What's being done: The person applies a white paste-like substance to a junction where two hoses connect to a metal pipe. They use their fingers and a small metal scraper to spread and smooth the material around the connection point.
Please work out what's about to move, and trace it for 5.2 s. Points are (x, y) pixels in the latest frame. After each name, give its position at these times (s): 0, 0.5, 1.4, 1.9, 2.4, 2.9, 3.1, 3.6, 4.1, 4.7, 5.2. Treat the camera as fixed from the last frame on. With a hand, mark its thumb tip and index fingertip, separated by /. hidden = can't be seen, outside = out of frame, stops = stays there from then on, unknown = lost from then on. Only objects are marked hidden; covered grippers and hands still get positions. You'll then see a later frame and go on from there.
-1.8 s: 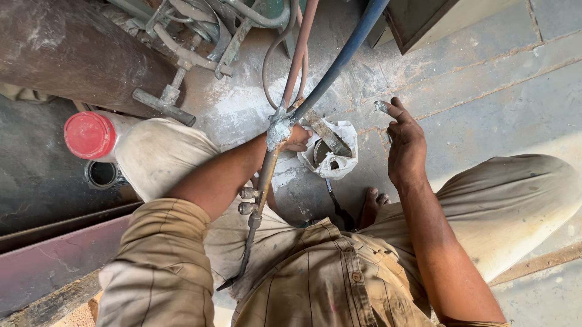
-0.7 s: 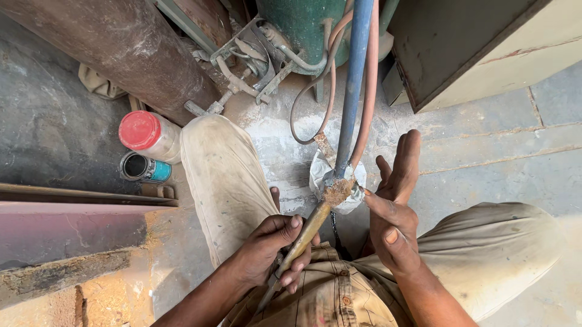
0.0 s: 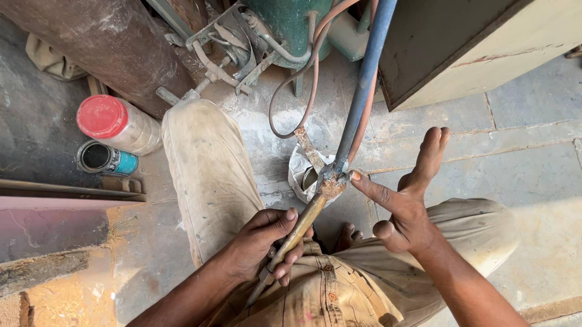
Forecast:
left hand: (290, 209)/(308, 236) (284, 211)/(301, 241) (282, 214)/(296, 239) (278, 210)/(293, 235) (276, 212)/(293, 239) (277, 213)/(293, 239) (277, 213)/(292, 239) (274, 213)/(291, 239) stops
right hand: (377, 228)/(353, 181) (359, 222)/(338, 174) (335, 225)/(318, 178) (351, 222)/(317, 183) (339, 245)/(318, 194) (346, 225)/(317, 180) (326, 235)/(307, 186) (344, 214)/(323, 184) (350, 245)/(316, 197) (333, 229)/(309, 193) (332, 234)/(305, 194)

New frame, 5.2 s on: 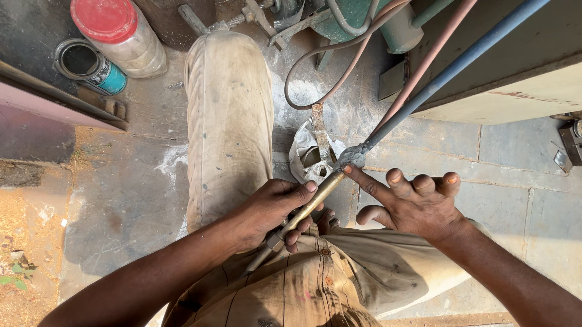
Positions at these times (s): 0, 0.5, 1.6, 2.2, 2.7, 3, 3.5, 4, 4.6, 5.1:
brass welding torch with hoses: (307, 210) (307, 208) (297, 205) (299, 203) stops
left hand: (311, 183)/(318, 211) (311, 183)/(316, 212) (303, 180)/(308, 210) (302, 180)/(306, 209) stops
right hand: (358, 215)/(348, 169) (363, 217)/(354, 171) (359, 217)/(352, 174) (342, 210)/(332, 161) (348, 212)/(339, 165) (357, 206)/(350, 153) (346, 214)/(334, 162) (353, 210)/(342, 167) (352, 207)/(342, 161) (354, 220)/(344, 170)

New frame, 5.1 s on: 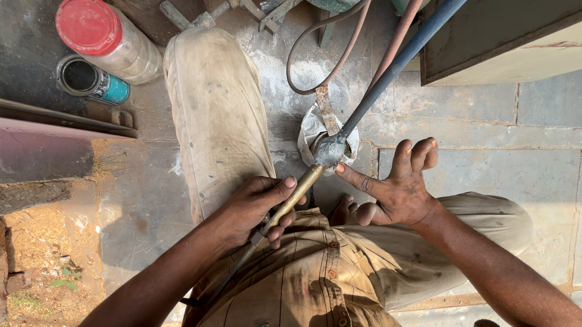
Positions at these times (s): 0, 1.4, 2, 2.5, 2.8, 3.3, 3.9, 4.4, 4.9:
right hand: (356, 217)/(342, 163) (353, 200)/(343, 144) (350, 184)/(340, 125) (355, 199)/(338, 140) (343, 204)/(324, 151) (343, 215)/(321, 165) (345, 215)/(344, 172) (327, 217)/(328, 166) (343, 188)/(316, 163)

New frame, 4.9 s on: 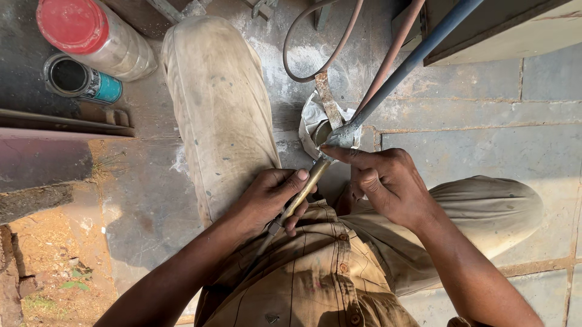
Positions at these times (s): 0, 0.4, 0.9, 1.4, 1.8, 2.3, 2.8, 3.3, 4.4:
brass welding torch with hoses: (300, 196) (299, 196) (301, 195) (324, 196) (318, 195) (318, 195) (316, 194) (314, 195) (331, 160)
left hand: (303, 171)/(311, 195) (301, 169)/(310, 194) (298, 171)/(309, 198) (315, 176)/(320, 198) (309, 175)/(317, 197) (309, 176)/(316, 199) (309, 174)/(316, 197) (307, 174)/(314, 198) (318, 145)/(311, 132)
right hand: (360, 177)/(328, 151) (383, 191)/(355, 161) (399, 196)/(369, 149) (323, 201)/(374, 159) (322, 214)/(369, 168) (334, 214)/(370, 165) (322, 201)/(368, 154) (324, 210)/(367, 160) (327, 92)/(349, 62)

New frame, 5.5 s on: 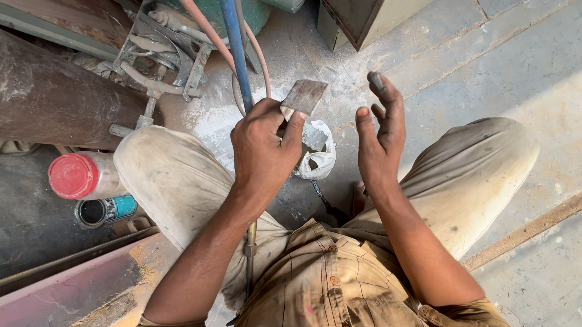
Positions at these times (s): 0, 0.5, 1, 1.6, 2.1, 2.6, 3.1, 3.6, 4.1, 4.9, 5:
brass welding torch with hoses: (251, 234) (251, 234) (251, 234) (251, 234) (251, 234) (251, 234) (251, 234) (266, 214) outside (222, 322) (223, 294)
rusty metal scraper: (302, 100) (300, 156) (306, 131) (335, 103) (312, 116) (301, 125) (306, 142) (306, 142) (306, 142) hidden hidden
left hand: (301, 117)/(295, 118) (297, 138)/(287, 118) (294, 134)/(289, 114) (321, 116)/(314, 110) (314, 126)/(308, 128) (314, 129)/(305, 133) (329, 174)/(308, 155) (277, 217)/(248, 191) (287, 291)/(303, 286) (252, 201)/(281, 204) (255, 185)/(282, 188)
right hand: (352, 110)/(373, 78) (320, 163)/(317, 125) (314, 168)/(312, 150) (368, 148)/(350, 141) (380, 146)/(364, 148) (383, 143)/(366, 143) (385, 139)/(368, 141) (387, 130)/(367, 130) (413, 215)/(335, 195) (315, 194)/(274, 147) (307, 180)/(279, 136)

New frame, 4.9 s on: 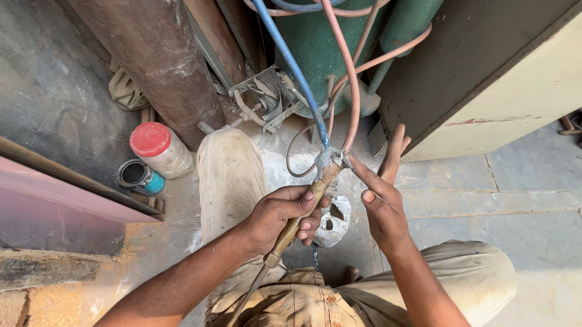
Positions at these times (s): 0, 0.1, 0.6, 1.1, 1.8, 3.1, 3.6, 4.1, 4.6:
brass welding torch with hoses: (296, 221) (300, 211) (298, 200) (285, 207) (289, 212) (293, 213) (293, 213) (291, 211) (296, 213)
left hand: (311, 193)/(325, 207) (316, 185)/(330, 198) (320, 178)/(331, 193) (306, 191)/(317, 205) (313, 200)/(323, 209) (313, 205)/(322, 201) (313, 206)/(321, 201) (306, 210)/(321, 202) (311, 208)/(318, 200)
right hand: (366, 193)/(349, 160) (358, 191)/(351, 159) (361, 177)/(353, 151) (365, 202)/(357, 159) (353, 192)/(344, 151) (344, 224)/(327, 183) (344, 199)/(334, 163) (373, 185)/(339, 169) (349, 201)/(328, 171)

